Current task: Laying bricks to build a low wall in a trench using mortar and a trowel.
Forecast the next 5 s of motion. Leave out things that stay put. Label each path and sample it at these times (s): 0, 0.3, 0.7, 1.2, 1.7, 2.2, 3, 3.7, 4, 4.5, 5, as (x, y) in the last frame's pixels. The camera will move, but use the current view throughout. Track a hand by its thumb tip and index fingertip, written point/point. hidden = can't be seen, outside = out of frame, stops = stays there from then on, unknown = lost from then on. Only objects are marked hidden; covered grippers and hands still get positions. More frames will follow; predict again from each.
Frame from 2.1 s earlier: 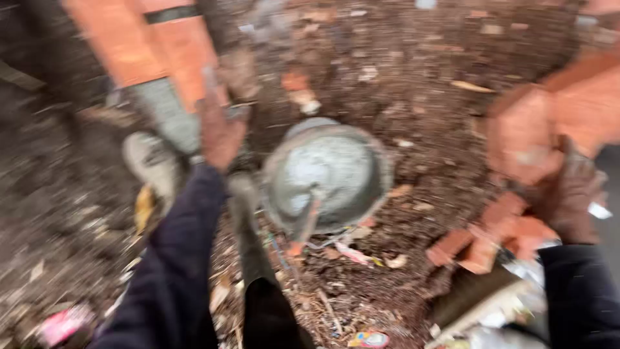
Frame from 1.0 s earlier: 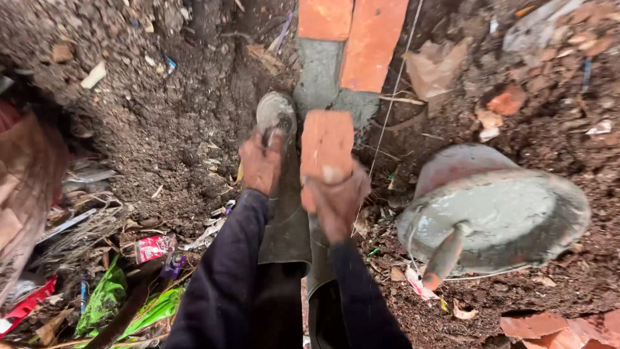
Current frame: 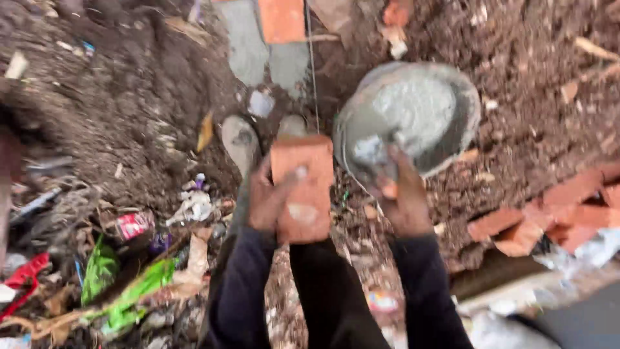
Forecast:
red brick with a white spot: (302, 189) (302, 198) (313, 182) (312, 191) (317, 193) (335, 177) (551, 177) (376, 263) (306, 271) (289, 273) (264, 264)
oval-bladed trowel with orange handle: (380, 163) (437, 215) (404, 170) (360, 170) (374, 136) (556, 74) outside outside outside (500, 221) (310, 141)
mortar bucket with wire handle: (407, 121) (407, 121) (407, 121) (407, 121) (407, 121) (404, 107) (582, 148) (540, 147) stops
left hand: (297, 178)/(287, 154) (303, 178)/(288, 160) (310, 164)/(302, 147) (296, 173)/(295, 162) (306, 172)/(303, 161) (329, 158)/(332, 151) (568, 164)/(558, 141) (379, 243)/(372, 220) (301, 252)/(298, 234) (272, 254)/(274, 238) (241, 248)/(246, 229)
right hand: (382, 186)/(386, 167) (423, 236)/(416, 238) (403, 180)/(391, 181) (354, 218)/(345, 204) (355, 193)/(367, 176) (520, 110)/(527, 100) outside outside/(613, 223) outside (503, 263)/(472, 246) (303, 168)/(318, 162)

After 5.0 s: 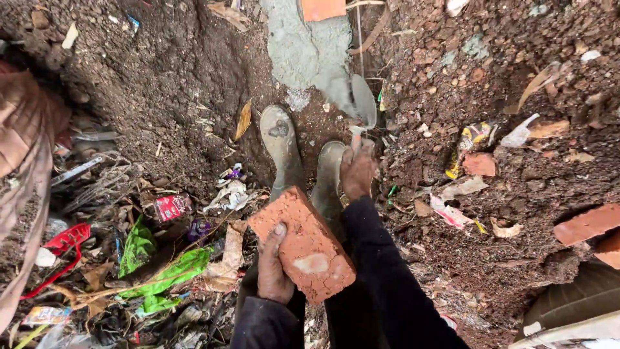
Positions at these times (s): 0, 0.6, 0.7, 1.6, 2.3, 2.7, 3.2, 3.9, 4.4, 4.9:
red brick with a white spot: (302, 245) (366, 247) (372, 246) (355, 251) (280, 196) (268, 67) (278, 46) (285, 40) (281, 40) (301, 34)
oval-bladed trowel with orange handle: (359, 121) outside outside outside (343, 122) (343, 149) (336, 135) (330, 128) (338, 128) (383, 142)
left hand: (279, 225)/(286, 207) (340, 212)/(335, 197) (346, 211)/(340, 198) (336, 221)/(331, 208) (274, 193)/(263, 168) (270, 69)/(262, 57) (277, 38)/(270, 32) (287, 48)/(258, 20) (300, 64)/(281, 25) (303, 99)/(301, 76)
right hand: (350, 150)/(367, 144) outside outside outside (335, 147)/(343, 141) (335, 181)/(337, 181) (329, 169)/(329, 168) (323, 163)/(326, 161) (330, 160)/(330, 160) (360, 183)/(365, 174)

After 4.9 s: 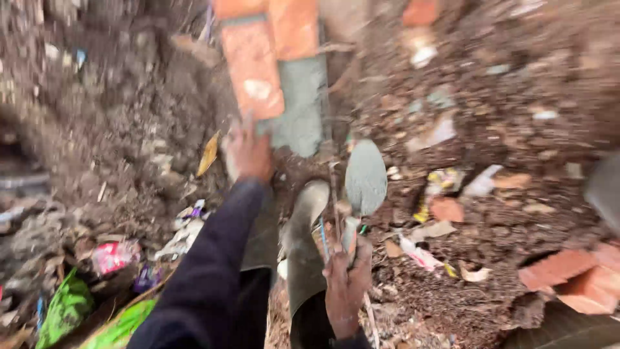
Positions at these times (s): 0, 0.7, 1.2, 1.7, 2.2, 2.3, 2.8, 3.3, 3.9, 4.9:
plain orange-red brick: (589, 292) (589, 292) outside (404, 305) (318, 153) (319, 146) (314, 130) (307, 122) (248, 76) (248, 76)
oval-bladed trowel with orange handle: (361, 202) outside outside hidden hidden hidden hidden hidden hidden outside
left hand: (271, 148)/(267, 124) (468, 268)/(459, 237) (368, 313)/(360, 287) (396, 329)/(393, 317) (316, 162)/(303, 158) (316, 154)/(302, 152) (314, 157)/(311, 126) (299, 150)/(316, 120) (316, 156)/(319, 130) outside
right hand: (341, 253)/(345, 241) outside outside (448, 331)/(413, 310) (331, 189)/(319, 182) (329, 181)/(318, 173) (326, 165)/(321, 166) (323, 166)/(320, 165) (319, 208)/(315, 195) outside

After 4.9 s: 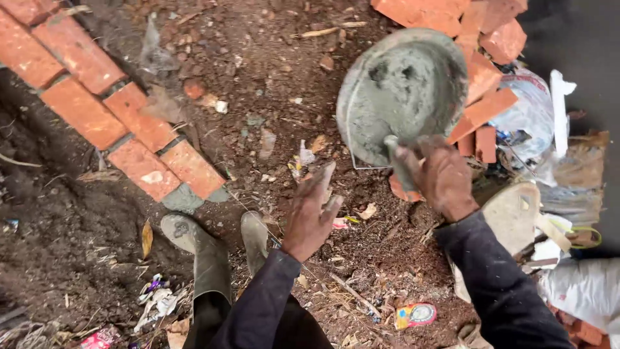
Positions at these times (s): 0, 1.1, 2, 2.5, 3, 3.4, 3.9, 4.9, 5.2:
oval-bladed trowel with orange handle: (391, 142) (390, 140) (180, 277) (186, 274) (164, 201) outside (22, 9) (9, 71) outside
mortar bucket with wire handle: (403, 97) (370, 110) (137, 278) (111, 259) (106, 220) (41, 166) outside (19, 114) (3, 117)
left hand: (340, 195)/(327, 163) (362, 140)/(352, 113) outside/(52, 347) outside (29, 291)/(15, 280) outside outside outside outside
right hand: (409, 147)/(421, 146) (390, 171)/(396, 164) (165, 307)/(163, 287) (176, 314)/(181, 289) (158, 223)/(172, 212) outside outside outside outside

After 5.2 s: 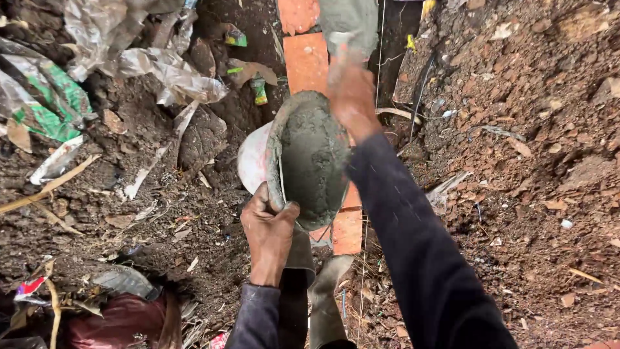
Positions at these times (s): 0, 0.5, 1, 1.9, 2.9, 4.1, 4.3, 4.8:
oval-bladed trowel with orange handle: (343, 37) (335, 9) (395, 134) (390, 20) (369, 158) (388, 123) (405, 150) (339, 195)
mortar bucket with wire handle: (298, 161) (306, 155) (308, 154) (303, 145) (299, 171) (302, 186) (300, 191) (307, 190)
left hand: (294, 206)/(286, 204) (296, 199)/(287, 197) (299, 197)/(290, 198) (287, 192)/(277, 194) (294, 213)/(280, 211) (286, 209)/(270, 216) (288, 211)/(273, 211) (298, 225)/(290, 219)
right hand: (338, 68)/(345, 62) (348, 16)/(334, 28) (411, 169)/(411, 159) (370, 69)/(386, 60) (381, 198)/(387, 195) (371, 156)/(388, 148) (385, 194)/(391, 182) (361, 211)/(355, 206)

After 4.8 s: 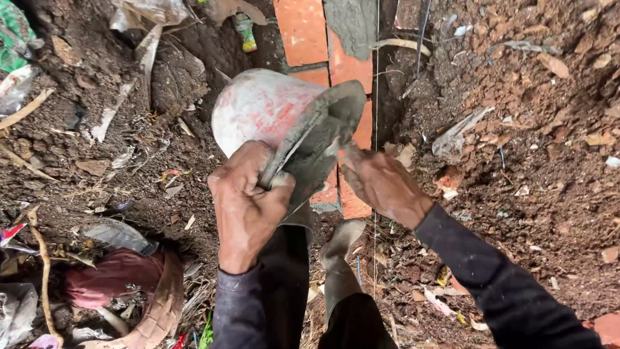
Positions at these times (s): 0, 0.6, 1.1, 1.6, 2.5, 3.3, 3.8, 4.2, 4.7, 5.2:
oval-bladed trowel with orange handle: (334, 147) (332, 198) (364, 13) (398, 58) (376, 131) (318, 169) outside outside (393, 120) (327, 179)
mortar bucket with wire handle: (289, 136) (297, 143) (272, 134) (262, 131) (267, 137) (286, 125) (250, 103) (248, 104) (264, 132) (317, 143)
left hand: (280, 178)/(269, 170) (262, 173)/(240, 185) (241, 167)/(232, 174) (236, 160)/(222, 171) (242, 162)/(228, 166) (240, 167)/(223, 176) (229, 155)/(221, 141) (243, 150)/(226, 150) (256, 150)/(235, 139) (280, 167)/(267, 162)
right hand: (359, 165)/(352, 160) (371, 240)/(367, 205) (359, 61)/(363, 69) (384, 101)/(392, 87) (388, 158)/(387, 134) (371, 196)/(354, 176) outside outside (400, 156)/(403, 137) (360, 211)/(335, 178)

